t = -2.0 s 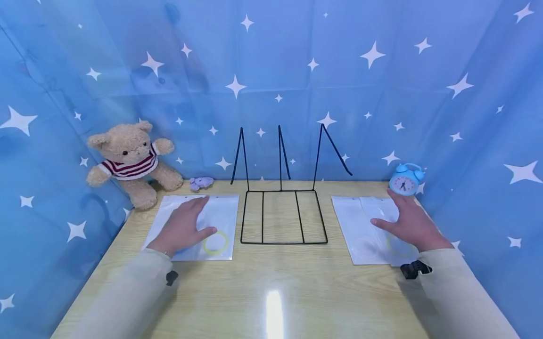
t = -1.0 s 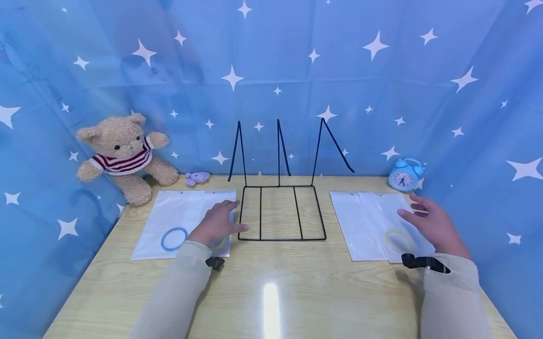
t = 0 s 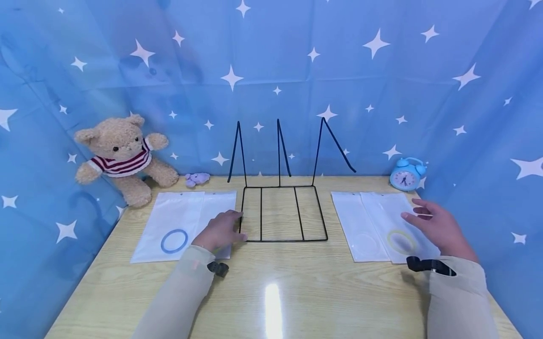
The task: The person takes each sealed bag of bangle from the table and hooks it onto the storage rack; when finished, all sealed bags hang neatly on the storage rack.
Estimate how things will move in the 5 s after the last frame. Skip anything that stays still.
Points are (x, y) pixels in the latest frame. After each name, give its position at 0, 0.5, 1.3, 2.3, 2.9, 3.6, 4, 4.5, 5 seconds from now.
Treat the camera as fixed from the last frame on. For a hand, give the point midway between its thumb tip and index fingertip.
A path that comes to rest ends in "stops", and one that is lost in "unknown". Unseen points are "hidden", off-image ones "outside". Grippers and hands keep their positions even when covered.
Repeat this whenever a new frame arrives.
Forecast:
right hand: (416, 207) (421, 207) (426, 216) (435, 236) (433, 238) (430, 236) (434, 233) (435, 231) (432, 221)

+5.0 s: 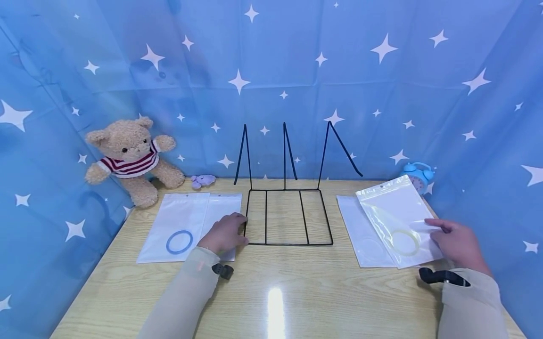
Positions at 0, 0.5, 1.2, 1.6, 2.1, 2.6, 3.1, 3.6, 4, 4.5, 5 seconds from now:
sealed bag with yellow bangle: (400, 221) (398, 218) (403, 215) (407, 214) (406, 213) (390, 211) (377, 209) (373, 207) (370, 207) (366, 207) (362, 208)
right hand: (440, 227) (436, 223) (434, 222) (431, 223) (427, 220) (413, 214) (401, 212) (395, 209) (393, 207) (390, 207) (387, 207)

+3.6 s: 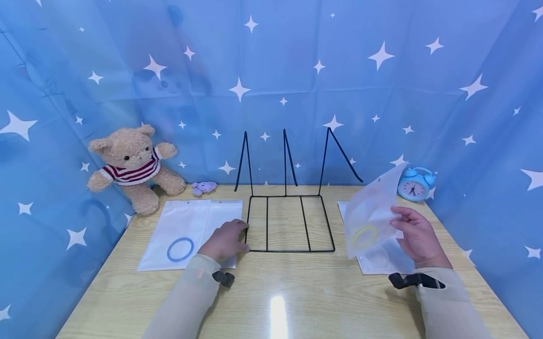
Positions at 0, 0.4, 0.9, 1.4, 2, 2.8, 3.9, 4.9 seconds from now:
sealed bag with yellow bangle: (374, 212) (371, 212) (367, 212) (363, 213) (359, 212) (356, 210) (353, 208) (348, 205)
right hand: (396, 213) (395, 212) (391, 212) (388, 212) (386, 212) (384, 212) (380, 211) (375, 215)

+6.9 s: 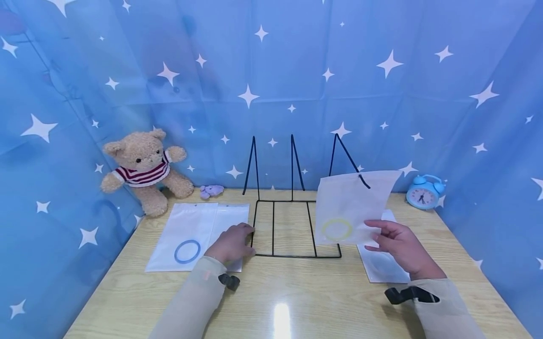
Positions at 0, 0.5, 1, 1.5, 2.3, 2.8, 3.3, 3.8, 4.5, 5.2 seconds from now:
sealed bag with yellow bangle: (352, 208) (352, 206) (352, 203) (352, 200) (351, 193) (351, 191) (351, 188) (350, 183) (350, 177) (339, 167)
right hand: (374, 229) (375, 228) (375, 226) (376, 225) (378, 223) (379, 221) (379, 219) (381, 217) (380, 215) (386, 214)

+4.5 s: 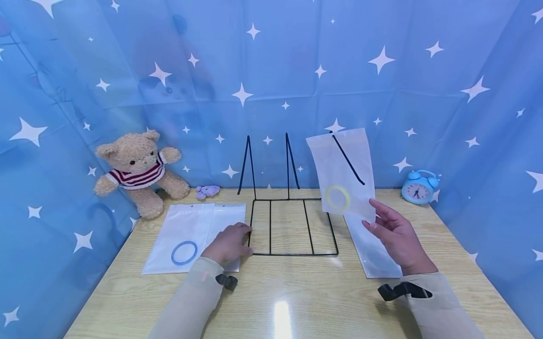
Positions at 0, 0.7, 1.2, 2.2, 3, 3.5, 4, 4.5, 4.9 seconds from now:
sealed bag with yellow bangle: (343, 174) (331, 165) stops
right hand: (375, 211) (381, 209) (392, 218) (404, 247) (407, 252) (407, 250) stops

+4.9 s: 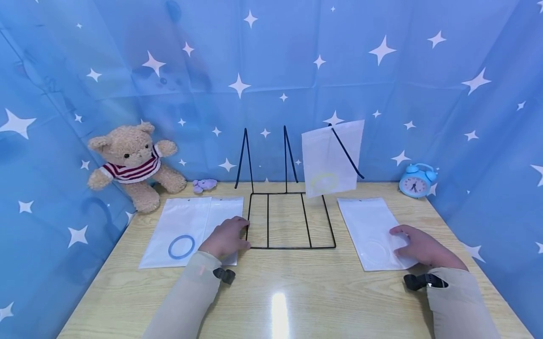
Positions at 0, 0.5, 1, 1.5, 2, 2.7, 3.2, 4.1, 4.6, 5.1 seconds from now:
sealed bag with white bangle: (373, 233) (375, 233) (376, 234) (376, 234) (377, 233) (377, 220) (379, 215) (378, 212) (382, 211) (357, 216)
right hand: (400, 243) (401, 244) (403, 247) (403, 248) (403, 248) (404, 233) (403, 229) (404, 226) (407, 226) (386, 228)

